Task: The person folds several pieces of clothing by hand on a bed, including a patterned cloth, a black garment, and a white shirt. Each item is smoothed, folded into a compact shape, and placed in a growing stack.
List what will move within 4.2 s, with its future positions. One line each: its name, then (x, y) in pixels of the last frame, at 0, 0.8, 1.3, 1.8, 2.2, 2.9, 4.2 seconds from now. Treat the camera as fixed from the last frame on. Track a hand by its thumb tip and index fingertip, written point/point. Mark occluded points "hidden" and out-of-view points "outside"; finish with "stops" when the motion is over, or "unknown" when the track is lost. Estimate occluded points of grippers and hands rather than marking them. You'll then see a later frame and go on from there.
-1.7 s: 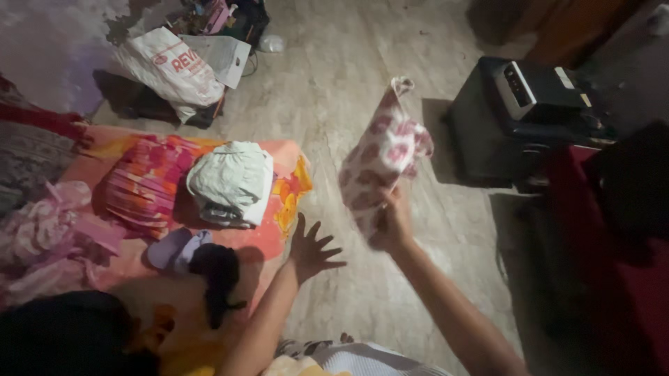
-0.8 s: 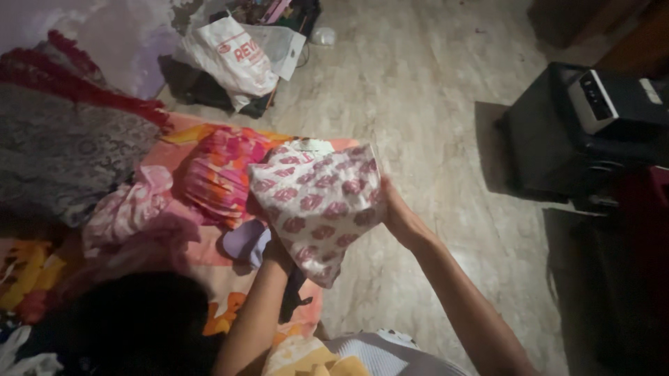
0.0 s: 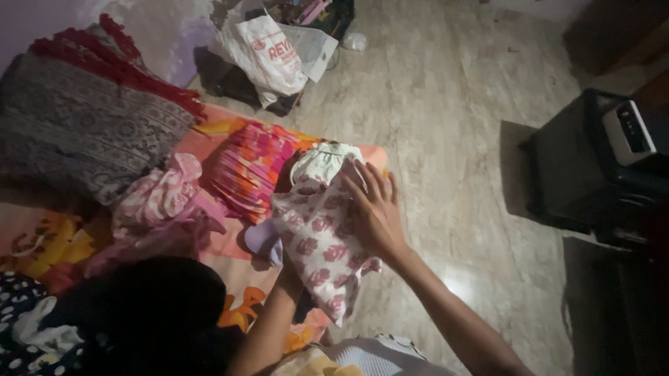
white cloth with pink floral print: (324, 242) (308, 254) (279, 213) (238, 164) stops
small black garment: hidden hidden hidden hidden hidden (224, 356) (335, 209)
left hand: (295, 217)/(322, 217) (266, 245)/(291, 241) (215, 292)/(236, 276) (197, 349)/(209, 335) (214, 357)/(209, 361) (266, 336)/(246, 320) (288, 179)/(285, 179)
right hand: (358, 209)/(345, 172) (335, 245)/(326, 227) (311, 211)/(309, 197) (284, 260)/(274, 259) (293, 265)/(279, 265) (355, 270)/(345, 267) (377, 226)/(381, 201)

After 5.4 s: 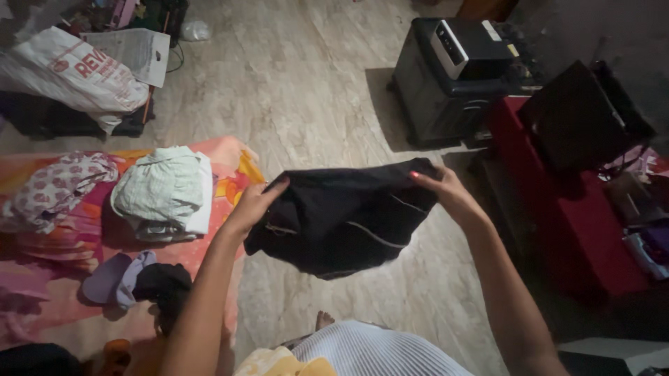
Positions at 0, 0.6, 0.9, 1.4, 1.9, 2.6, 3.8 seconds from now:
small black garment: (343, 217) (302, 225) (301, 227) (321, 206) (306, 202) (301, 207) (317, 207)
left hand: (285, 180)/(289, 196) (300, 215)/(299, 196) (254, 218)/(257, 205) (260, 221)/(247, 205) (256, 192)/(261, 191) (307, 183)/(299, 171) (306, 225)/(291, 183)
right hand: (414, 176)/(415, 172) (333, 193)/(326, 180) (346, 172)/(338, 171) (381, 154)/(375, 145) (390, 162)/(384, 156) (307, 190)/(296, 182) (323, 177)/(311, 164)

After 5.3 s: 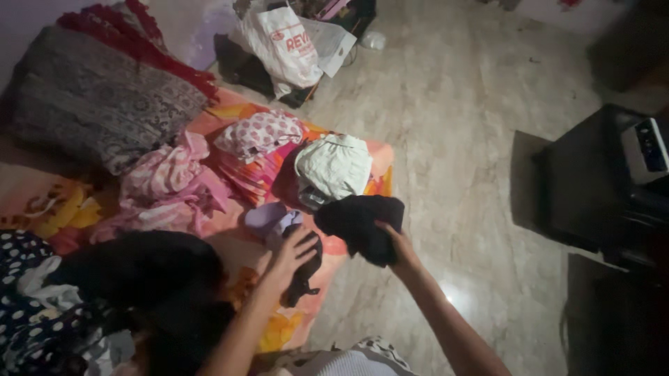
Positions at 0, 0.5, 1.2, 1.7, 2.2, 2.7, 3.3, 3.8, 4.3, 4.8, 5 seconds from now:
small black garment: (362, 225) (340, 185) (308, 232) (280, 237) (328, 189) stops
black trousers: (144, 267) (144, 267) (144, 267) (144, 267) (144, 267) (155, 305) (252, 279) (423, 241) (487, 348) outside outside
left hand: (287, 233)/(304, 223) (268, 259)/(263, 254) (210, 341)/(214, 325) (208, 344)/(202, 332) (194, 359)/(199, 349) outside (264, 269)/(256, 251) (415, 246)/(434, 232) (564, 336)/(502, 312) (474, 320)/(453, 264) (502, 323)/(509, 338)
right hand: (380, 224)/(374, 223) (359, 201)/(361, 193) (318, 235)/(313, 222) (296, 253)/(291, 231) (278, 300)/(268, 279) (281, 252)/(272, 248) (333, 198)/(329, 195) (583, 233)/(591, 221) (493, 322)/(519, 291) outside/(597, 348) outside

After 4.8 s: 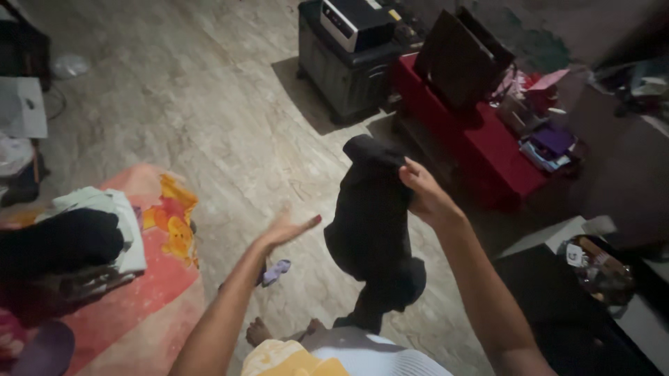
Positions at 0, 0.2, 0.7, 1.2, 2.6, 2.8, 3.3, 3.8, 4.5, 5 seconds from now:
black trousers: (372, 225) (388, 228) (391, 228) (384, 226) (205, 180) (154, 196) (104, 209) outside (88, 301) (141, 307)
left hand: (327, 216)/(289, 193) (335, 201)/(356, 205) (357, 219)/(361, 194) (315, 191)/(316, 188) (253, 125)/(247, 115) (199, 128)/(190, 127) (127, 253)/(105, 261) (149, 297)/(170, 272) (134, 313)/(164, 272) (144, 323)/(177, 278)
right hand: (405, 171)/(382, 162) (428, 190)/(403, 165) (414, 248)/(421, 223) (433, 212)/(428, 199) (276, 162)/(334, 106) (247, 181)/(242, 157) (155, 150)/(155, 150) outside (234, 162)/(219, 166) (246, 218)/(208, 244)

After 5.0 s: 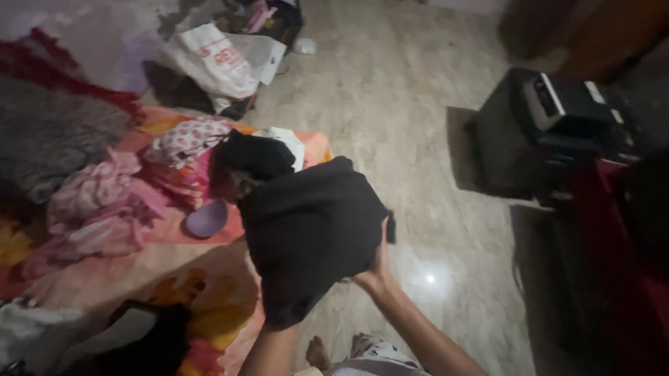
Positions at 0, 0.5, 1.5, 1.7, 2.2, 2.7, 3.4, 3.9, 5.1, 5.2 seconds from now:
black trousers: (311, 232) (311, 148) (191, 255) (178, 246) (141, 286) (146, 287) (159, 262) (186, 273) (246, 241) (246, 248)
left hand: (273, 244)/(305, 228) (239, 237)/(279, 231) (182, 259)/(224, 231) (170, 261)/(213, 230) (157, 278)/(198, 243) (164, 281)/(204, 249) (148, 261)/(188, 229) (168, 258)/(206, 228) (290, 250)/(263, 218) (290, 257)/(263, 227)
right hand: (386, 219)/(342, 219) (342, 168)/(331, 163) (285, 280)/(274, 254) (276, 238)/(275, 211) (271, 295)/(254, 271) (266, 290)/(231, 259) (235, 229)/(228, 192) (205, 250)/(182, 241) (301, 252)/(292, 243) (303, 258)/(294, 249)

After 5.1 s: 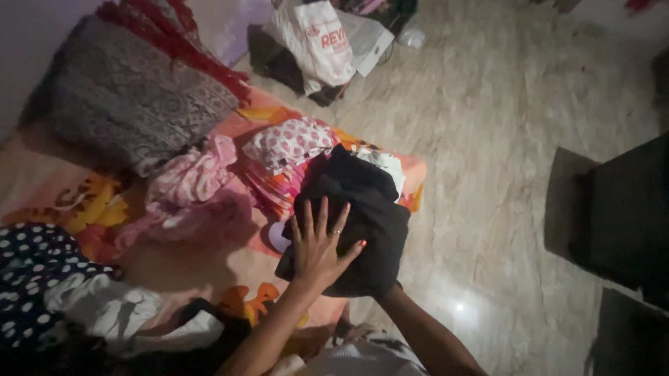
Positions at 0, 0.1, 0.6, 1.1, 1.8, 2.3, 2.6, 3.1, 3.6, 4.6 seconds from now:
white cloth with pink floral print: (289, 143) (289, 143) hidden hidden (302, 226) (266, 196) (303, 241) (308, 204) (358, 261) (402, 247)
small black garment: (361, 172) (361, 172) (361, 172) (361, 172) (361, 172) (361, 172) (361, 172) (393, 295) (522, 290) (382, 297)
black trousers: (347, 240) (343, 247) (270, 190) (281, 215) (410, 245) (300, 267) (331, 271) (320, 268) stops
left hand: (362, 243)/(345, 202) (360, 251)/(341, 210) (302, 192)/(261, 154) (247, 227)/(224, 203) (270, 238)/(267, 236) (253, 249)/(247, 251) (307, 260)/(305, 256) (274, 221)/(262, 229) (358, 275)/(343, 261) (365, 268)/(334, 226)
right hand: (361, 239)/(352, 226) (360, 246)/(352, 233) (313, 183)/(304, 180) (334, 202)/(326, 199) (445, 241)/(433, 233) (316, 235)/(308, 235) (346, 248)/(334, 245) (382, 300)/(376, 280) (550, 272)/(544, 263) (388, 242)/(364, 240)

